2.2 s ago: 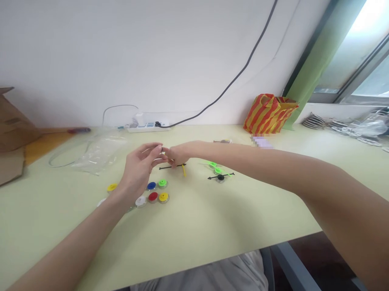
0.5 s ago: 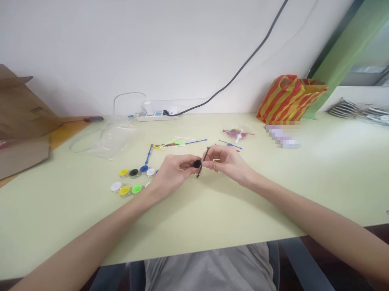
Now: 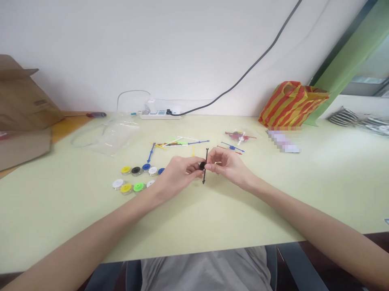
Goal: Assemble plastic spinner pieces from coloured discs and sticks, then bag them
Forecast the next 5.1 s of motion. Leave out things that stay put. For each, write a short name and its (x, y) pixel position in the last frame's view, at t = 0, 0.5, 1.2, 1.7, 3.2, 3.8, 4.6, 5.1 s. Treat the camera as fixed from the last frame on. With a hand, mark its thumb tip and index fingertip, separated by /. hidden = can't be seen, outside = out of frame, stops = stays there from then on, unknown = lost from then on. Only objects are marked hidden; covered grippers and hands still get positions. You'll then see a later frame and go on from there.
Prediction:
black arrow stick: (205, 166) (206, 166) (204, 168) (201, 162) (228, 175) stops
black disc: (202, 166) (203, 167) (201, 168) (200, 163) (230, 175) (230, 179) stops
small clear plastic bag: (123, 133) (123, 133) (123, 133) (123, 133) (123, 133) (123, 133) (118, 135) (115, 135)
left hand: (204, 173)/(209, 171) (203, 173)/(208, 173) (199, 171)/(204, 175) (201, 168)/(199, 167) (191, 163)/(198, 160) (191, 163)/(198, 160) (153, 130)/(157, 123) (126, 136)/(113, 129)
right hand: (202, 168)/(210, 166) (208, 167)/(211, 168) (209, 170)/(212, 169) (202, 166)/(206, 168) (235, 179)/(238, 176) (242, 138)/(244, 144) (262, 124)/(256, 120) (256, 129)/(251, 126)

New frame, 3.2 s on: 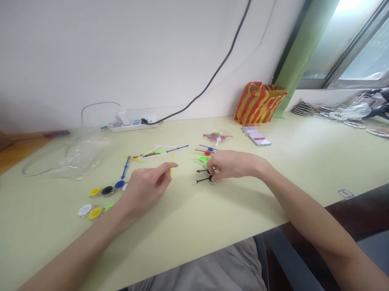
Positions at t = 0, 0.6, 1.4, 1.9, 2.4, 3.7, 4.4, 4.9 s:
small clear plastic bag: (89, 154) (89, 154) (83, 156) (81, 157) (97, 152) (176, 159) (172, 163) (175, 166)
left hand: (168, 174)/(176, 169) (168, 174)/(176, 169) (122, 146)/(128, 138) (96, 156)/(79, 150) (103, 159)/(96, 153) (182, 155)/(175, 152) (141, 166)/(164, 164) (135, 175)/(169, 161)
right hand: (214, 181)/(217, 178) (216, 141)/(219, 146) (234, 125)/(228, 122) (230, 130)/(226, 127) (227, 131)/(223, 132) (186, 157)/(188, 157) (191, 163)/(178, 169) (221, 184)/(226, 182)

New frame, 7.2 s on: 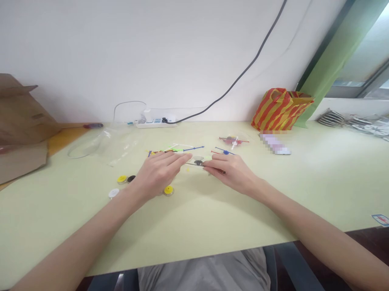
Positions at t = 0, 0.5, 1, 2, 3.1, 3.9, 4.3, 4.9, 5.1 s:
black disc: (199, 162) (193, 169) hidden hidden hidden hidden hidden hidden hidden
small clear plastic bag: (189, 166) (187, 174) (190, 175) (203, 175) (191, 176) (185, 170) (184, 171) (191, 177) (191, 178)
black spinner: hidden hidden hidden (225, 174) (237, 183) (201, 174) (197, 178) (198, 179) (194, 177)
left hand: (178, 163)/(192, 159) (190, 168)/(198, 165) (190, 168)/(195, 168) (197, 177)/(202, 177) (194, 183)/(197, 185) (185, 176)/(182, 183) (182, 174)/(177, 182) (193, 174)/(188, 182) (191, 173)/(188, 179)
right hand: (207, 167)/(204, 169) (211, 170)/(199, 170) (201, 172)/(201, 176) (237, 182)/(243, 184) (244, 169)/(247, 175) (215, 177)/(217, 184) (211, 186)/(215, 194) (206, 180)/(204, 184) (210, 168)/(214, 173)

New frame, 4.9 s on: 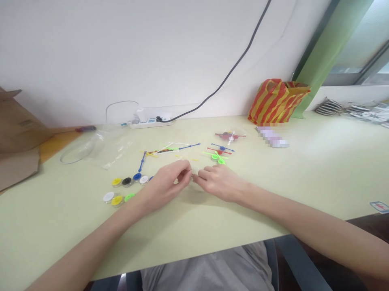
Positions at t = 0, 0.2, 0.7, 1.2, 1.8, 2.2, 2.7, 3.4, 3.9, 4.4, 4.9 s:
small clear plastic bag: (186, 176) (186, 177) (189, 179) (187, 178) (191, 184) (191, 184) (190, 179) (187, 177) (188, 174) (194, 181) (193, 177)
black spinner: (194, 178) (189, 176) (190, 175) (188, 174) (195, 178) (193, 176) (190, 174) (189, 174) (188, 170) (196, 178) (191, 176)
green spinner: (221, 161) (221, 161) (222, 160) (214, 150) (195, 171) hidden hidden hidden hidden hidden hidden
green spinner: (215, 157) (215, 157) (215, 157) (215, 157) (215, 157) (215, 157) (215, 157) (214, 152) (195, 172) (197, 174) hidden
left hand: (188, 174)/(184, 182) (186, 172)/(183, 179) (184, 172)/(183, 178) (183, 171)/(181, 176) (191, 173)/(187, 181) (190, 173)/(186, 180) (185, 171)/(182, 176) (183, 174)/(179, 180) (182, 167)/(176, 174) (191, 176)/(182, 185) (185, 173)/(183, 180)
right hand: (203, 178)/(201, 182) (206, 166)/(210, 170) (224, 163)/(234, 168) (226, 145)/(235, 155) (207, 172)/(204, 175) (199, 171)/(203, 178) (217, 150)/(219, 156) (224, 151)/(233, 159) (212, 174)/(225, 177) (201, 173)/(208, 180) (223, 150)/(233, 155)

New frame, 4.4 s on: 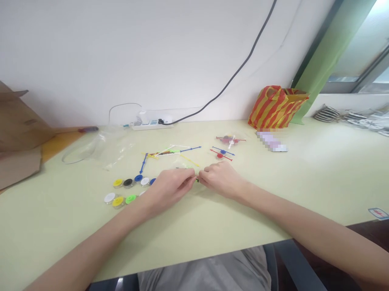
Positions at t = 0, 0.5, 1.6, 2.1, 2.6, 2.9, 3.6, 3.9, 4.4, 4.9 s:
small clear plastic bag: (195, 184) (194, 179) (186, 173) (195, 181) (188, 178) (188, 177) (184, 176) (184, 176) (197, 185) (190, 172)
black spinner: (198, 180) (192, 178) (185, 176) hidden hidden hidden hidden (185, 177) hidden hidden
green spinner: (198, 176) hidden (185, 168) hidden hidden hidden hidden hidden hidden hidden
red spinner: (219, 155) (219, 155) (200, 171) (196, 172) (187, 173) (185, 172) (182, 170) (184, 171) (188, 171) (193, 172)
blue spinner: (223, 152) (223, 152) (223, 152) (223, 152) (223, 152) (223, 151) (213, 144) (197, 177) (193, 173) (189, 168)
left hand: (192, 179)/(184, 188) (187, 175)/(184, 182) (182, 165)/(175, 173) (191, 174)/(184, 185) (184, 170)/(178, 179) (186, 175)/(179, 179) (179, 174)/(172, 180) (181, 170)/(176, 178) (195, 176)/(189, 187) (184, 162)/(180, 173)
right hand: (202, 176)/(209, 183) (224, 154)/(233, 158) (209, 171)/(218, 179) (196, 169)/(207, 175) (227, 152)/(227, 153) (236, 155)/(238, 159) (225, 146)/(225, 152) (210, 176)/(214, 182) (198, 174)/(202, 180) (203, 180)/(204, 187)

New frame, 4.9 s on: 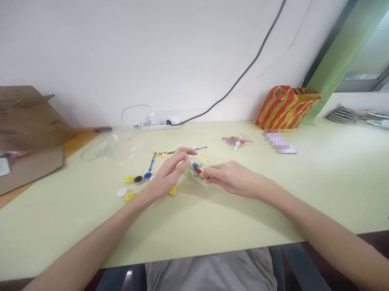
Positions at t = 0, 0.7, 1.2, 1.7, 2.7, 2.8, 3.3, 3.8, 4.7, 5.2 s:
black arrow stick: hidden hidden (189, 181) (194, 200) (195, 209) (195, 210) (192, 212) (194, 212) (202, 209) (195, 210)
black disc: hidden hidden (189, 181) (195, 199) (196, 207) (196, 209) (193, 210) (195, 210) (203, 209) (196, 209)
small clear plastic bag: (196, 171) (202, 160) (202, 167) (200, 182) (201, 194) (201, 196) (196, 199) (199, 198) (207, 192) (200, 195)
black spinner: hidden (202, 172) (200, 180) (207, 193) (204, 202) (205, 203) (202, 203) (204, 203) (211, 200) (204, 202)
green spinner: hidden (196, 162) (195, 170) (194, 188) (194, 197) (194, 199) (191, 200) (193, 200) (200, 198) (194, 199)
green spinner: hidden (205, 176) (206, 184) (211, 196) (213, 203) (213, 206) (210, 206) (213, 206) (218, 201) (212, 206)
red spinner: (199, 171) (205, 163) (205, 169) (200, 171) (204, 190) (204, 191) (202, 191) (203, 191) (208, 188) (203, 189)
blue spinner: (196, 167) (199, 164) (200, 172) (202, 185) (201, 195) (201, 197) (196, 198) (199, 198) (207, 196) hidden
left hand: (190, 160)/(186, 171) (198, 167)/(201, 162) (198, 168)/(198, 163) (203, 174)/(207, 176) (193, 160)/(204, 173) (191, 159)/(203, 172) (191, 158)/(202, 165) (199, 165)/(199, 160) (199, 169)/(195, 175) (196, 166)/(195, 176)
right hand: (209, 179)/(210, 186) (226, 144)/(228, 150) (222, 147)/(224, 151) (217, 146)/(223, 159) (210, 162)/(207, 167) (209, 164)/(209, 170) (206, 172)/(207, 174) (207, 169)/(212, 176) (218, 161)/(212, 156) (220, 166)/(216, 168)

